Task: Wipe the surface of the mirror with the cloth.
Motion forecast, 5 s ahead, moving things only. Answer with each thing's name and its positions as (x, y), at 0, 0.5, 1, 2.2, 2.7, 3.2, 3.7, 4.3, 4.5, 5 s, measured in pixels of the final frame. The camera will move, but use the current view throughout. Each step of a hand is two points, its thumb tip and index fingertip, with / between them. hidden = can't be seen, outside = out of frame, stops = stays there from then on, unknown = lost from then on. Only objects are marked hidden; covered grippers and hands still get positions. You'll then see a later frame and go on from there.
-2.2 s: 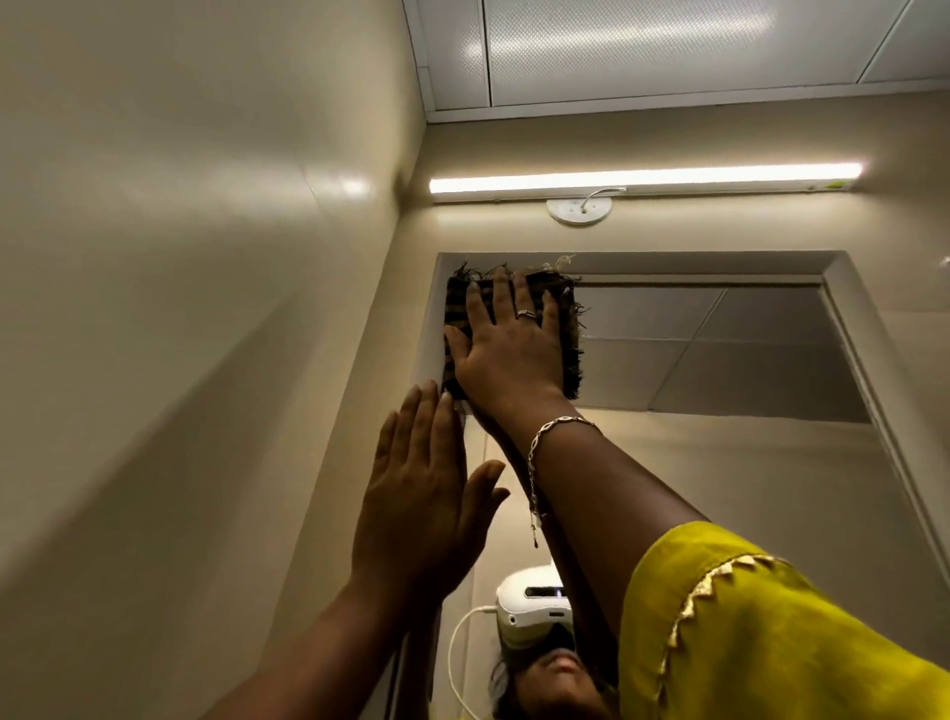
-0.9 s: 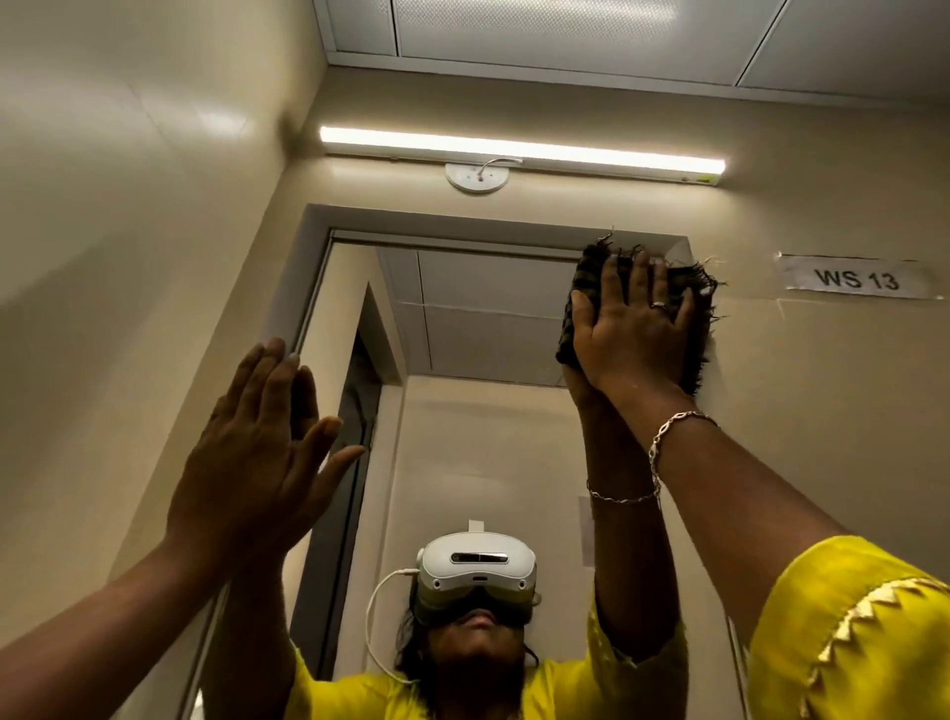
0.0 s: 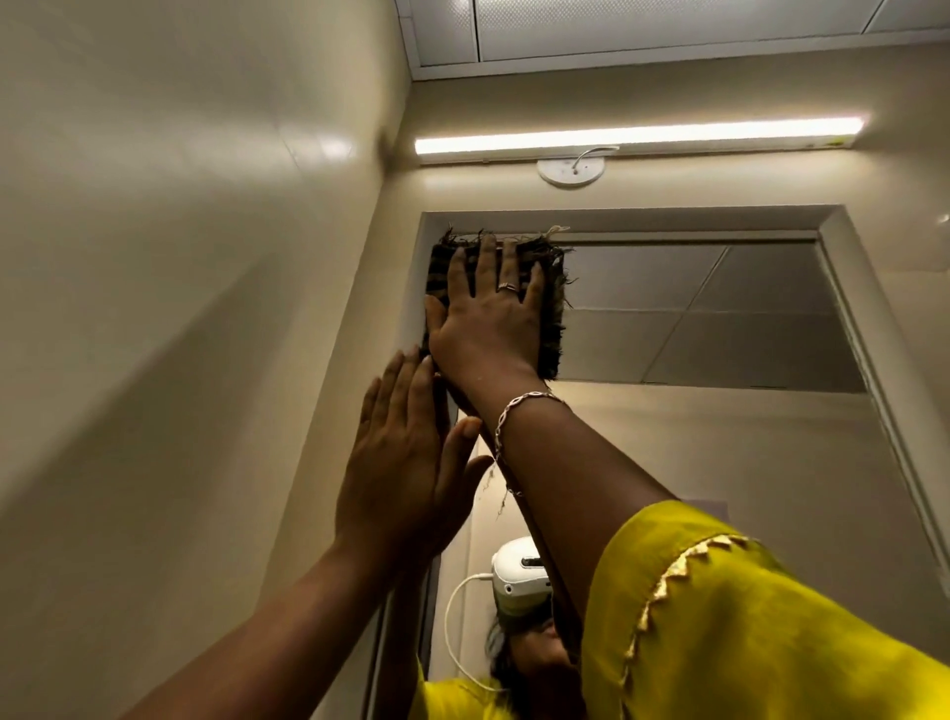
dark striped frayed cloth: (496, 307) (576, 320) (800, 320) (489, 355) (563, 369) (792, 363) (807, 394) (533, 406) (488, 396) (542, 423)
left hand: (478, 405)/(435, 353) (496, 419)/(427, 368) (498, 437)/(424, 371) (458, 410)/(419, 346) (497, 424)/(421, 358) unknown
right hand: (434, 289)/(458, 239) (514, 310)/(531, 253) (733, 307)/(745, 251) (420, 339)/(451, 280) (497, 359)/(511, 297) (723, 349)/(730, 287) (734, 368)/(764, 309) (463, 378)/(502, 314) (415, 377)/(450, 312) (478, 411)/(494, 341)

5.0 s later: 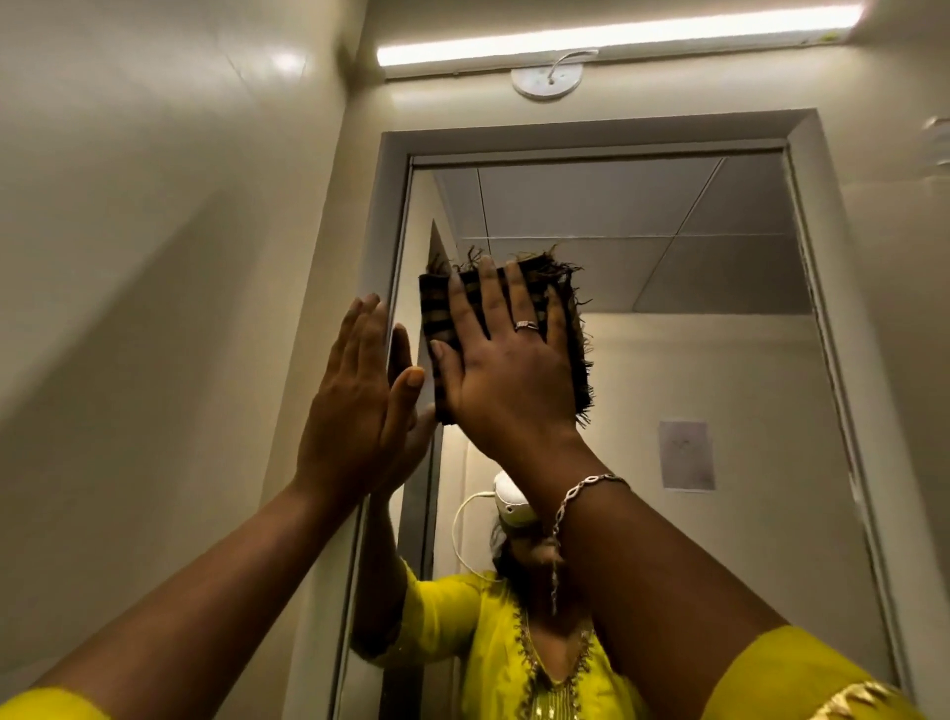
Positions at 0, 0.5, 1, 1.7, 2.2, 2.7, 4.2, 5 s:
dark striped frayed cloth: (502, 343) (686, 342) (776, 363) (506, 380) (445, 390) (589, 434) (560, 535) (468, 569)
left hand: (432, 359)/(384, 304) (441, 394)/(379, 329) (430, 399)/(380, 337) (417, 398)/(380, 334) (402, 393)/(369, 328) (433, 416)/(371, 354) (429, 448)/(374, 370) (408, 448)/(366, 371)
right hand: (439, 334)/(454, 265) (619, 328)/(634, 267) (709, 333)/(738, 276) (441, 361)/(478, 304) (377, 380)/(401, 310) (522, 431)/(538, 360) (481, 509)/(529, 434) (401, 569)/(430, 481)

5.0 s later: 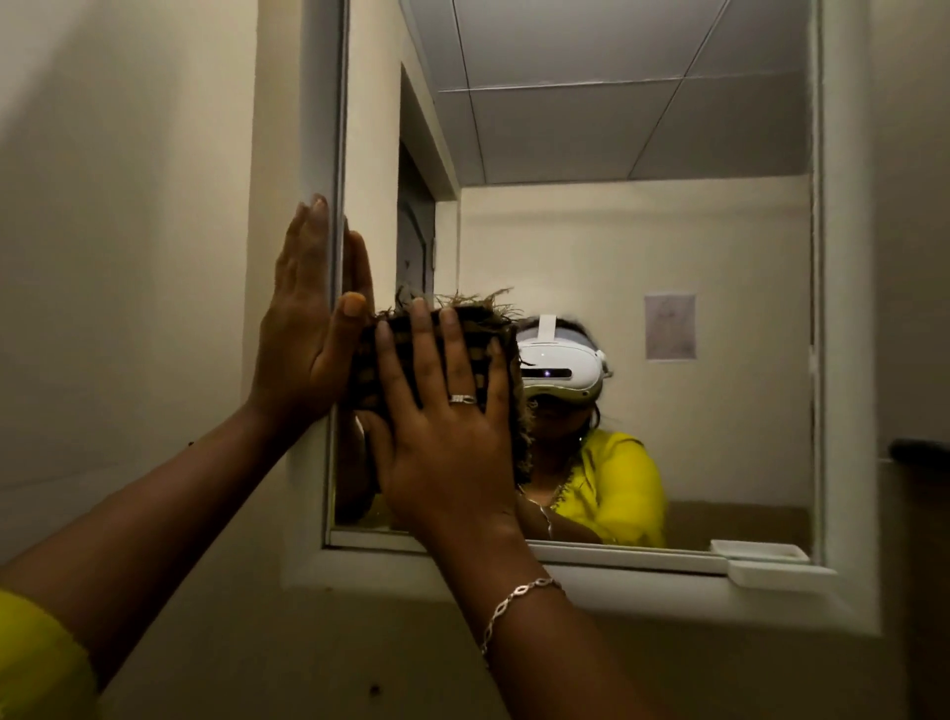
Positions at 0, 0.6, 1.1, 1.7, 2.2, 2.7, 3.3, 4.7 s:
dark striped frayed cloth: (438, 398) (671, 412) (775, 419) (645, 465) (445, 448) (401, 503) (570, 537) outside
left hand: (365, 278)/(318, 210) (392, 376)/(327, 294) (381, 358)/(316, 279) (394, 375)/(327, 295) (361, 351)/(311, 286) (337, 344)/(309, 280) (402, 395)/(340, 315) (739, 628)/(716, 494)
right hand: (374, 399)/(396, 321) (596, 415)/(613, 332) (696, 407)/(722, 327) (553, 457)/(600, 373) (372, 470)/(389, 382) (370, 590)/(330, 507) (556, 601)/(498, 573) outside/(918, 610)

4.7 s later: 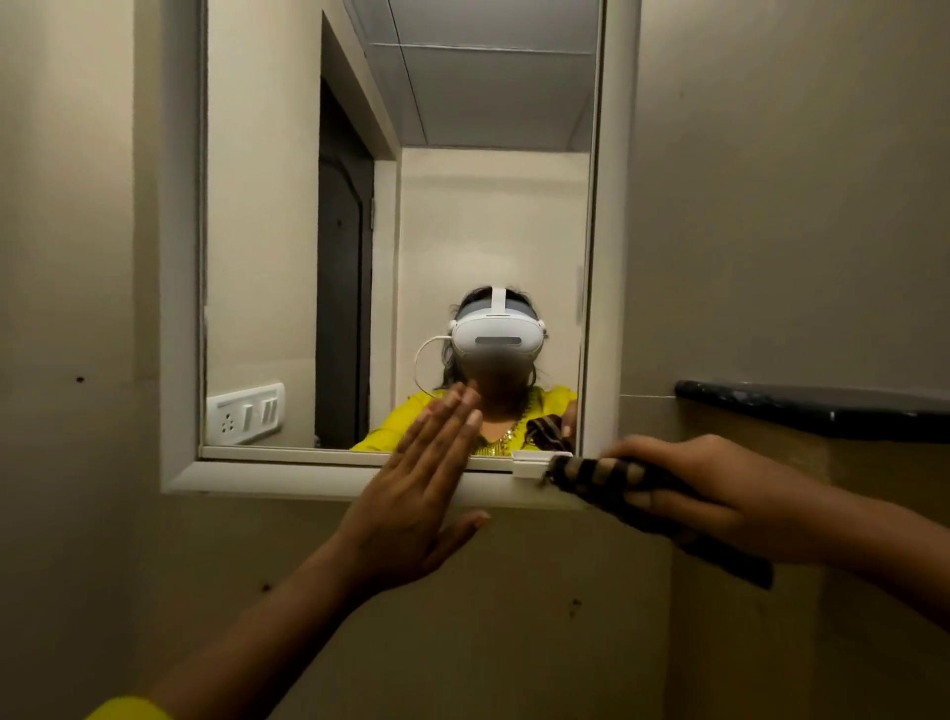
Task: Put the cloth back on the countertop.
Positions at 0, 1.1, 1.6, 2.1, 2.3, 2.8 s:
dark striped frayed cloth: (653, 505) (937, 579) (909, 293) (796, 330) (820, 357) (911, 396)
left hand: (493, 498)/(482, 405) (895, 447)/(847, 463) (857, 223)/(841, 230) (778, 298)/(783, 293) (808, 329)/(812, 326) (895, 368)/(853, 385)
right hand: (618, 491)/(589, 474) outside outside/(943, 240) (855, 303)/(832, 298) (887, 343)/(864, 335) outside/(910, 383)

